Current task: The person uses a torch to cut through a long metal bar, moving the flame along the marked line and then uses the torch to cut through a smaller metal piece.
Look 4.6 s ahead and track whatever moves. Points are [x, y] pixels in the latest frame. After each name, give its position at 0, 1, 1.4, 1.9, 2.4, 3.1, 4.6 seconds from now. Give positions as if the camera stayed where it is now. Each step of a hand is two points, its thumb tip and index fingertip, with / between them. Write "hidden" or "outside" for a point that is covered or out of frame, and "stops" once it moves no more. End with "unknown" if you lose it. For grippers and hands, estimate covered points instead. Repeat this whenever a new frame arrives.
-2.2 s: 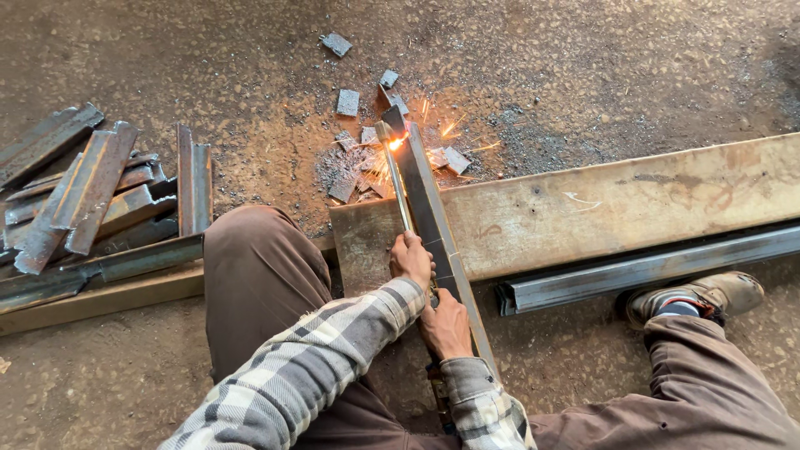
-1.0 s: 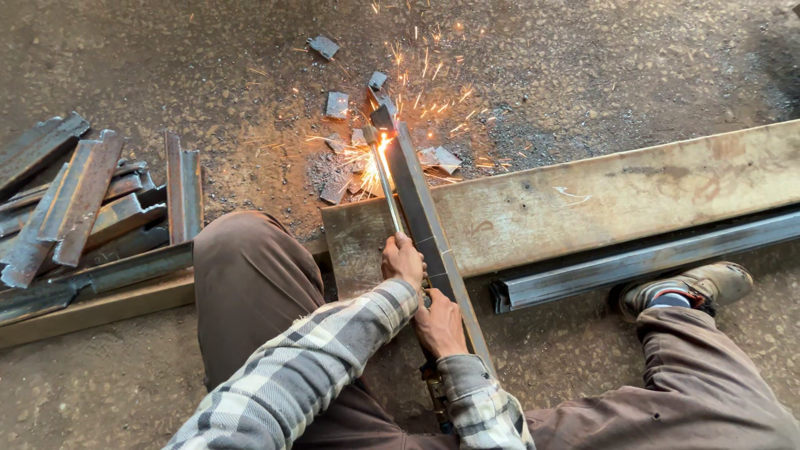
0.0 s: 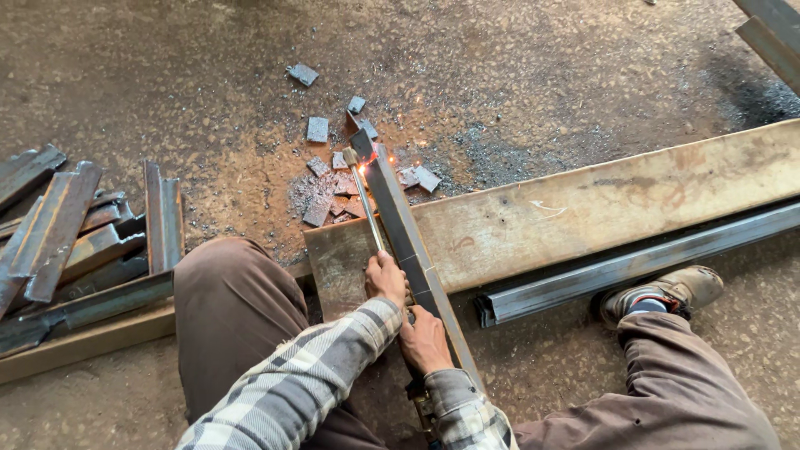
brass gas cutting torch: [389, 271] [402, 270] [410, 251] [442, 261] [445, 278] [510, 310] [505, 306]
left hand: [380, 251]/[391, 260] [394, 247]/[397, 253] [407, 228]/[415, 231] [440, 248]/[435, 232] [446, 254]/[443, 236] [474, 278]/[471, 274] [479, 280]/[475, 279]
right hand: [403, 315]/[408, 315] [411, 308]/[412, 315] [421, 276]/[401, 299] [455, 277]/[430, 310] [437, 296]/[449, 296] [483, 325]/[487, 328] [481, 320]/[481, 325]

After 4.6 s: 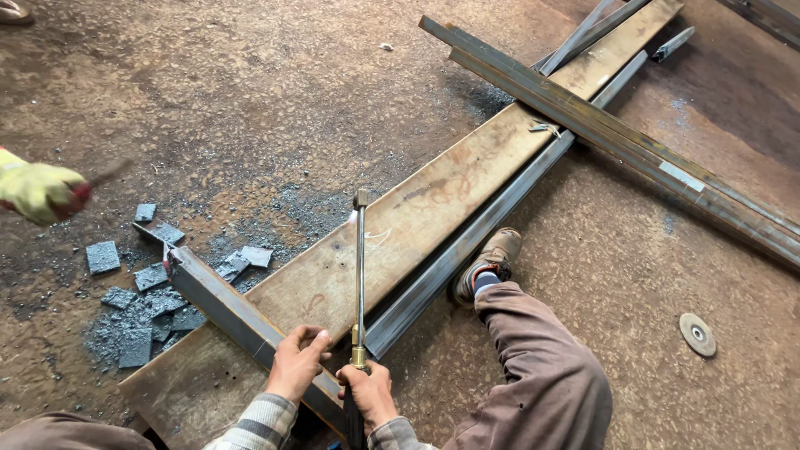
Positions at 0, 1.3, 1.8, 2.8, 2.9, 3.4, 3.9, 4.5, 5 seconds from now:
brass gas cutting torch: [359, 344] [359, 337] [359, 334] [351, 347] [351, 347] [348, 349] [291, 370] [301, 368] [400, 316]
chalk-marked steel angle bar: [256, 337] [256, 337] [256, 337] [256, 337] [256, 337] [256, 337] [220, 361] [241, 346] [282, 341]
left hand: [326, 333]/[325, 333] [325, 330]/[323, 330] [327, 328]/[325, 328] [321, 342]/[317, 344] [320, 342]/[317, 344] [319, 343]/[316, 346] [253, 315]/[192, 304] [276, 330]/[250, 328] [329, 370]/[294, 384]
right hand: [342, 370]/[346, 374] [345, 365]/[364, 363] [345, 362]/[368, 358] [337, 376]/[336, 381] [337, 377]/[336, 381] [334, 379]/[334, 383] [279, 393]/[280, 398] [289, 400]/[290, 401] [381, 338]/[382, 341]

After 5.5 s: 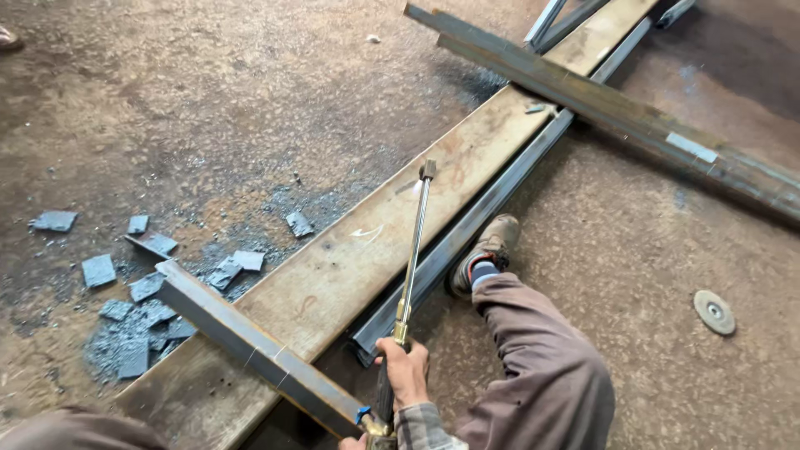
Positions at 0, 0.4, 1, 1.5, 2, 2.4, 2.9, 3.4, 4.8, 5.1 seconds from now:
brass gas cutting torch: [402, 319] [405, 312] [396, 308] [386, 302] [337, 300] [318, 319] [327, 310] stops
chalk-marked steel angle bar: [275, 363] [268, 322] [275, 318] [277, 307] [257, 294] stops
left hand: [373, 365]/[377, 355] [328, 368]/[279, 389] [337, 388]/[304, 398] [334, 376]/[302, 389] [287, 285]/[288, 283] [298, 274]/[309, 279] [307, 279]/[315, 273] [302, 279]/[310, 285] [311, 280]/[311, 288] [310, 282]/[310, 289]
right hand: [385, 334]/[385, 338] [380, 334]/[377, 338] [374, 329]/[371, 330] [358, 327]/[361, 329] [335, 332]/[333, 332] [309, 352]/[309, 350] [335, 312]/[322, 345] [338, 303]/[319, 346] [338, 305]/[320, 346] [340, 310]/[323, 348]

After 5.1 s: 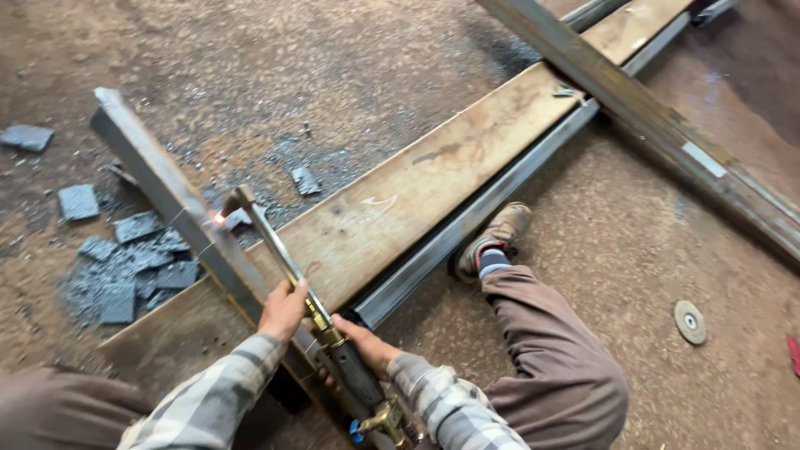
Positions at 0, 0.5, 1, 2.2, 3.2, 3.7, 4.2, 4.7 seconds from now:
brass gas cutting torch: [318, 315] [312, 322] [324, 320] [312, 296] [299, 280] [306, 294] [311, 302] [309, 313]
left hand: [303, 281]/[301, 286] [301, 285]/[297, 288] [310, 284]/[310, 287] [303, 267]/[310, 271] [299, 267]/[302, 269] [300, 268]/[305, 270] [299, 271]/[304, 273] [300, 275]/[305, 276]
right hand: [338, 314]/[320, 354] [329, 319]/[308, 353] [337, 319]/[318, 351] [374, 301]/[352, 324] unknown

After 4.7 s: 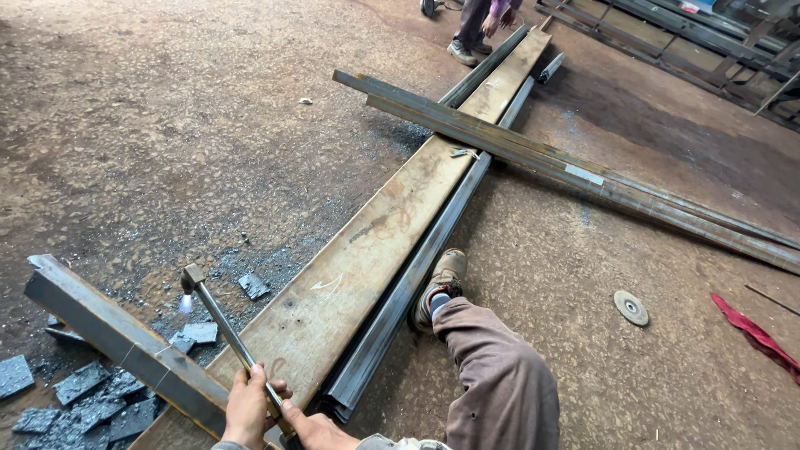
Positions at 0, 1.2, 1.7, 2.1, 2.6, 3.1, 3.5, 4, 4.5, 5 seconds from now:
right hand: [288, 403]/[289, 434] [284, 405]/outside [283, 405]/outside [283, 405]/outside [284, 406]/outside [283, 406]/outside [281, 406]/outside [280, 406]/outside [280, 405]/outside [280, 407]/outside

